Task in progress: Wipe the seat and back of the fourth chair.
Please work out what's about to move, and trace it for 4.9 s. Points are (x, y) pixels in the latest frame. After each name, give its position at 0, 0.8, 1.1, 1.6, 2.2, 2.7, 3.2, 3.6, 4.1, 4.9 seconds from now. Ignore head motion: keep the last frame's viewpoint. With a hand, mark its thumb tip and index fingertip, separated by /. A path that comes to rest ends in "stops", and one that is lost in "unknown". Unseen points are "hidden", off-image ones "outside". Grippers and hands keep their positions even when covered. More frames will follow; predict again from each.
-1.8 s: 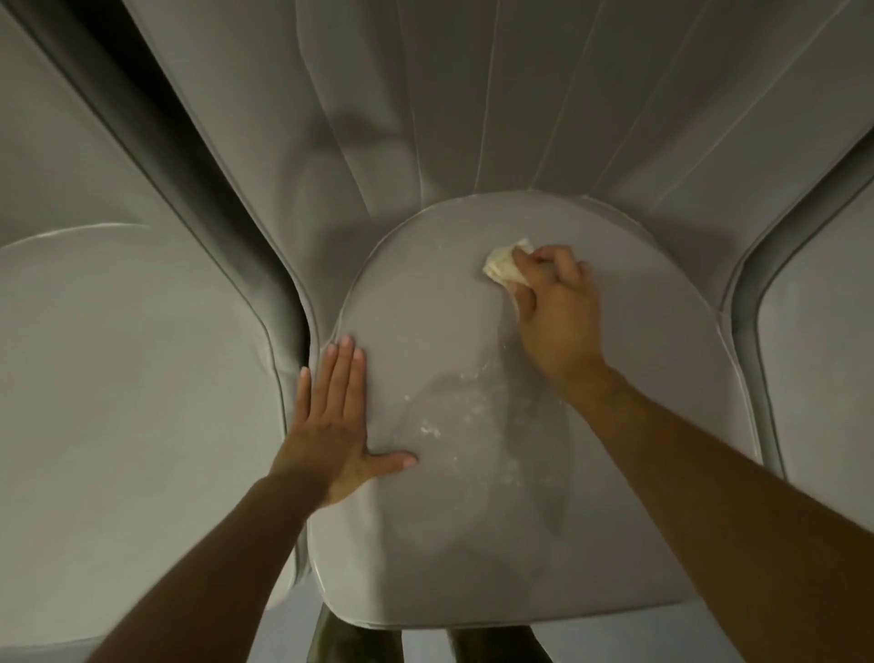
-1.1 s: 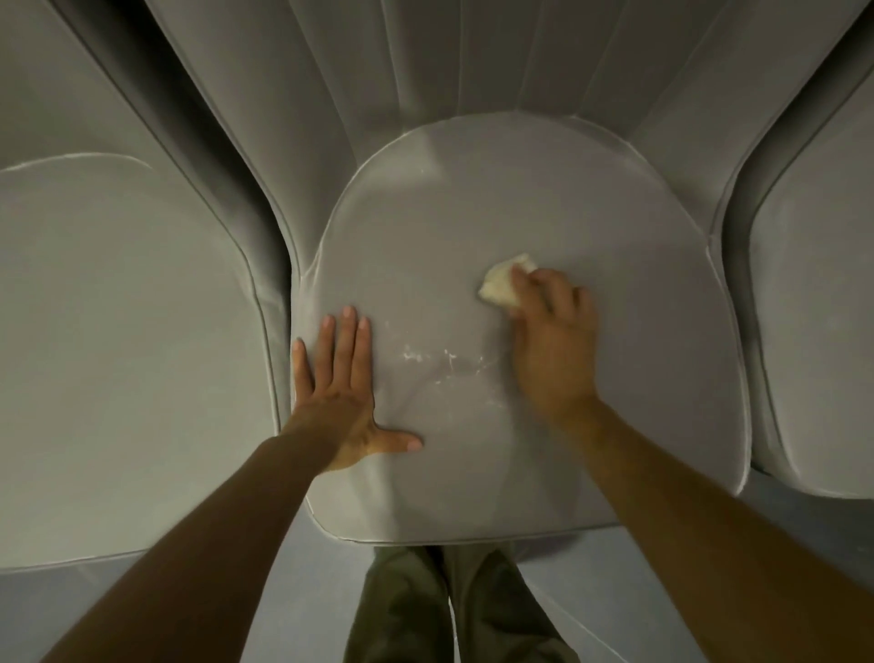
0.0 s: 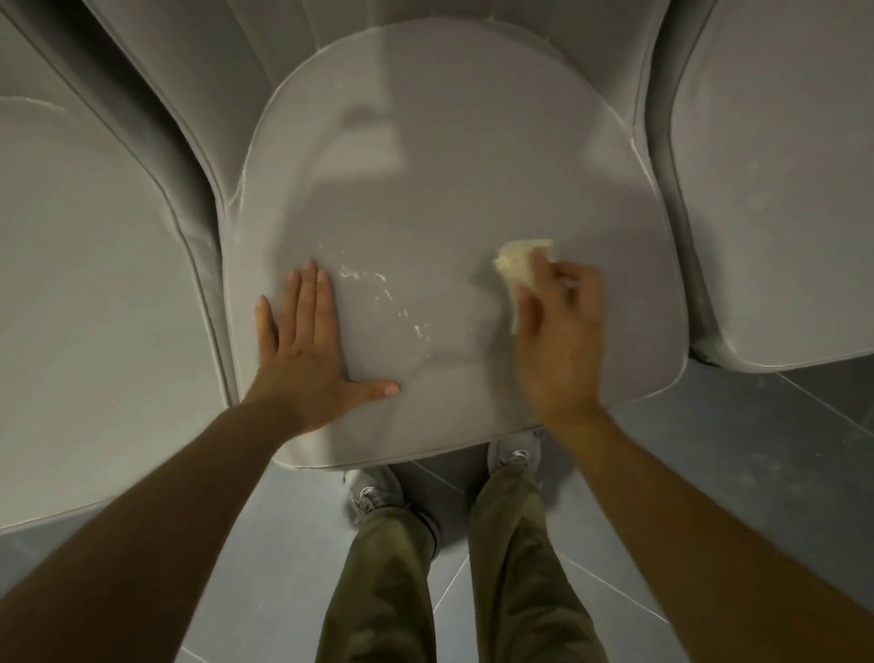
small pale yellow cloth: (523, 265) (616, 274) (395, 304) (368, 263) (288, 237) (439, 262) (330, 360) (303, 385) (277, 378) (413, 364)
left hand: (412, 383)/(319, 263) (425, 397)/(330, 278) (422, 388)/(322, 283) (357, 428)/(260, 306) (322, 449)/(242, 323) (313, 460)/(232, 334) (316, 465)/(239, 339) (298, 467)/(231, 362) (276, 483)/(201, 375) (340, 471)/(271, 358)
right hand: (521, 284)/(527, 251) (613, 289)/(625, 259) (394, 336)/(407, 299) (373, 289)/(376, 259) (311, 248)/(284, 216) (450, 279)/(446, 241) (343, 382)/(338, 347) (326, 418)/(307, 372) (303, 405)/(277, 369) (434, 404)/(417, 366)

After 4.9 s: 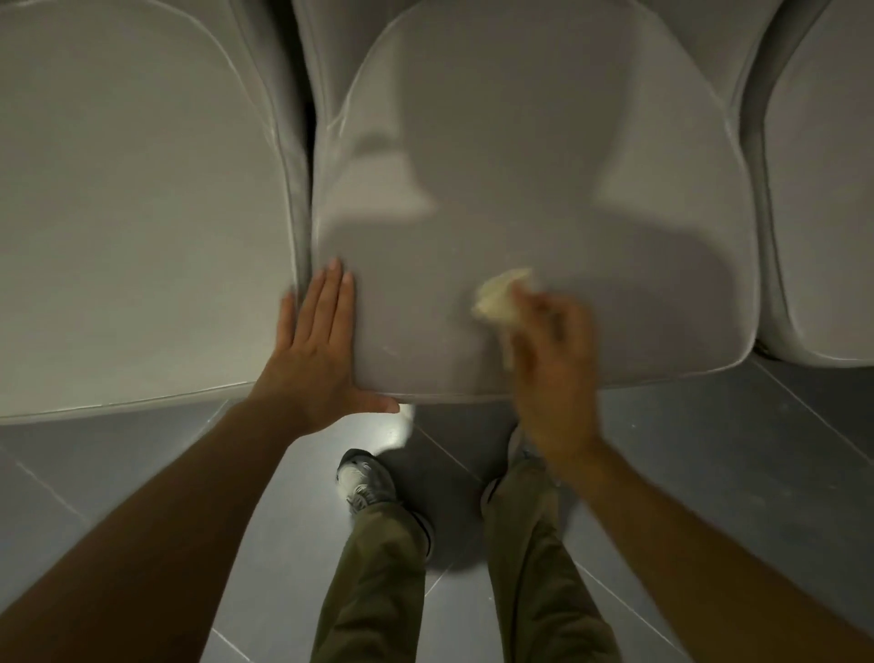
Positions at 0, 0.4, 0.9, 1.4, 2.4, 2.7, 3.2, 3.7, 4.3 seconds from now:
small pale yellow cloth: (501, 297) (680, 276) (755, 237) (486, 248) (339, 331) (333, 300) (315, 314) (426, 262) (479, 201)
left hand: (410, 395)/(348, 282) (475, 369)/(408, 269) (444, 338)/(359, 253) (460, 340)/(375, 237) (326, 404)/(264, 299) (299, 425)/(235, 309) (310, 415)/(257, 301) (388, 371)/(329, 273) (478, 312)/(391, 209)
right hand: (515, 339)/(506, 298) (674, 313)/(689, 289) (746, 234)/(751, 240) (499, 274)/(502, 233) (362, 368)/(348, 319) (350, 329)/(345, 286) (339, 342)/(320, 298) (442, 294)/(431, 251) (494, 220)/(480, 203)

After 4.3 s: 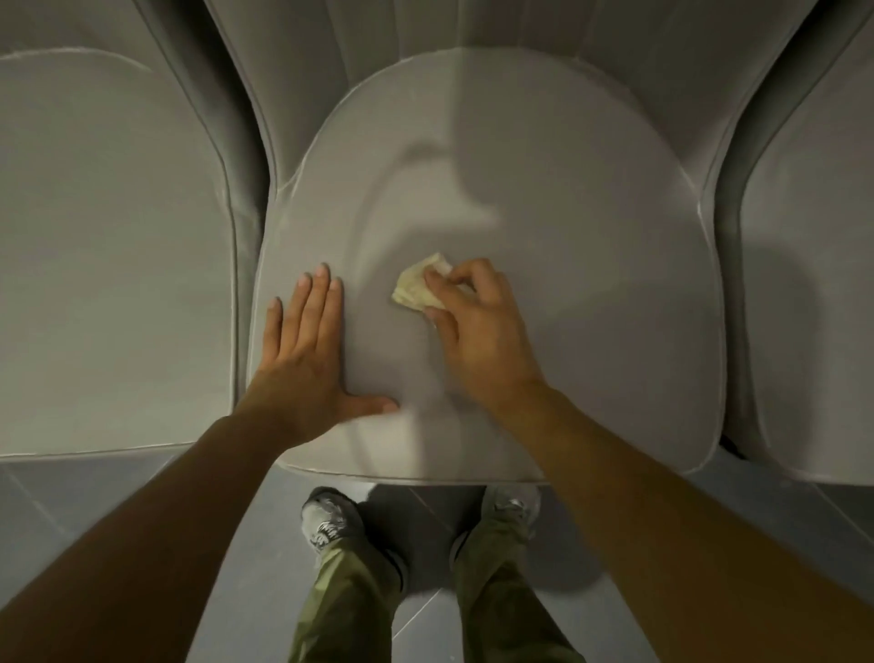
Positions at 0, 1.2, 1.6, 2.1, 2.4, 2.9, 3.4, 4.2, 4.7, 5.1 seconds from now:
small pale yellow cloth: (419, 282) (302, 170) (427, 50) (564, 80) (612, 108) outside outside (588, 100) (688, 214) (585, 103)
left hand: (405, 401)/(336, 278) (339, 213)/(238, 83) (343, 133)/outside (359, 116)/outside (354, 124)/(233, 11) (406, 197)/(303, 67) (354, 114)/(244, 24) (384, 123)/(272, 15) (457, 111)/(379, 0) (401, 112)/outside
right hand: (430, 305)/(424, 282) (308, 187)/(296, 154) (425, 56)/(425, 36) (581, 92)/(593, 82) (620, 112)/(634, 97) outside outside (597, 93)/(600, 115) (702, 196)/(732, 216) (577, 106)/(608, 68)

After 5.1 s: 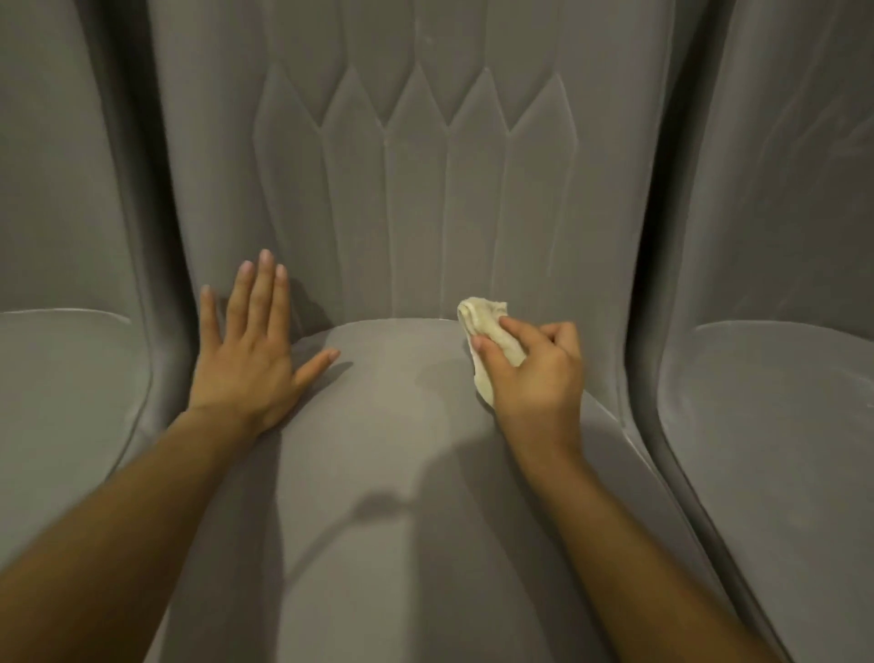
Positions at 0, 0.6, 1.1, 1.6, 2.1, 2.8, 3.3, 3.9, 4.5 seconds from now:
small pale yellow cloth: (486, 332) (224, 69) (275, 149) (251, 78) (267, 106) outside outside outside outside
left hand: (334, 341)/(270, 264) (295, 331)/(209, 234) (295, 321)/(215, 239) (295, 314)/(214, 248) (300, 310)/(229, 239) (300, 306)/(230, 237) (327, 216)/(246, 109) (335, 191)/(261, 94) (336, 189)/(264, 94)
right hand: (478, 331)/(499, 311) (226, 88)/(242, 45) (279, 172)/(288, 120) (256, 102)/(264, 52) (275, 127)/(278, 79) outside outside outside outside

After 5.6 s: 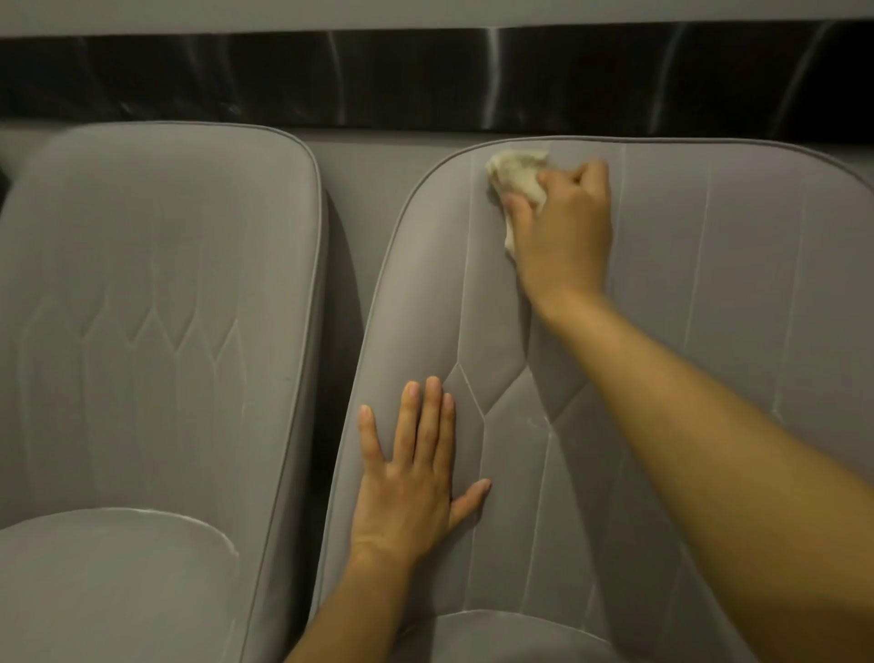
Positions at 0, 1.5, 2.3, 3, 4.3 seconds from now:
small pale yellow cloth: (516, 180) (496, 389) (526, 332) (493, 391) (543, 401)
left hand: (482, 470)/(439, 385) (468, 514)/(443, 426) (465, 515)/(441, 429) (459, 521)/(441, 433) (514, 467)/(478, 366)
right hand: (513, 180)/(535, 171) (498, 402)/(512, 372) (522, 350)/(549, 313) (492, 407)/(507, 381) (544, 427)/(563, 392)

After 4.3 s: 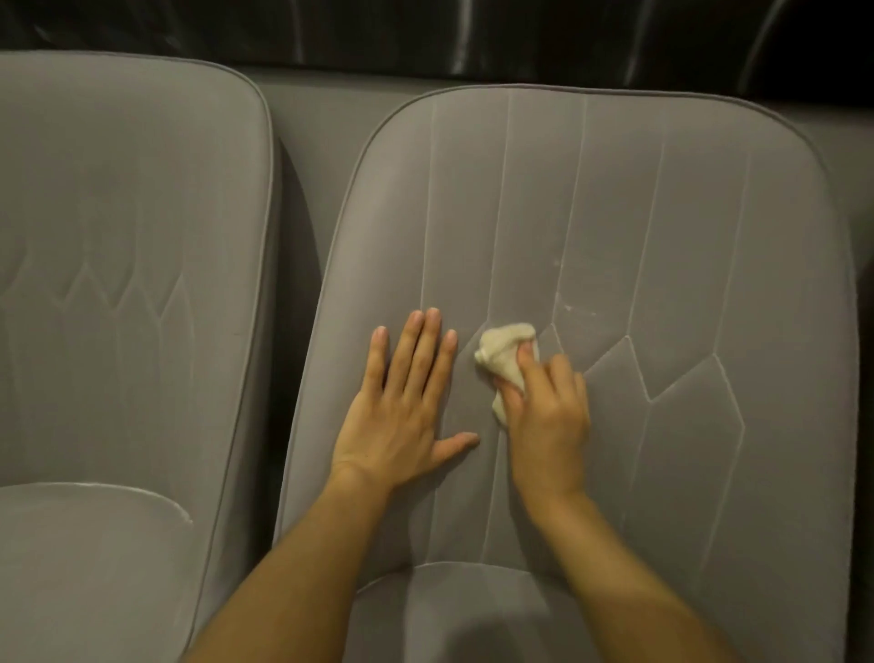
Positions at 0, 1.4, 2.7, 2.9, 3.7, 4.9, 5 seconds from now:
small pale yellow cloth: (504, 355) (493, 224) (499, 139) (475, 226) (493, 210) (540, 194) (553, 168)
left hand: (474, 420)/(439, 319) (494, 330)/(435, 210) (492, 331)/(435, 213) (494, 330)/(437, 216) (493, 330)/(436, 214) (486, 337)/(444, 230) (486, 337)/(444, 232)
right hand: (504, 380)/(523, 346) (493, 248)/(514, 209) (496, 147)/(514, 117) (470, 240)/(491, 216) (491, 224)/(505, 203) (535, 204)/(551, 186) (550, 167)/(566, 143)

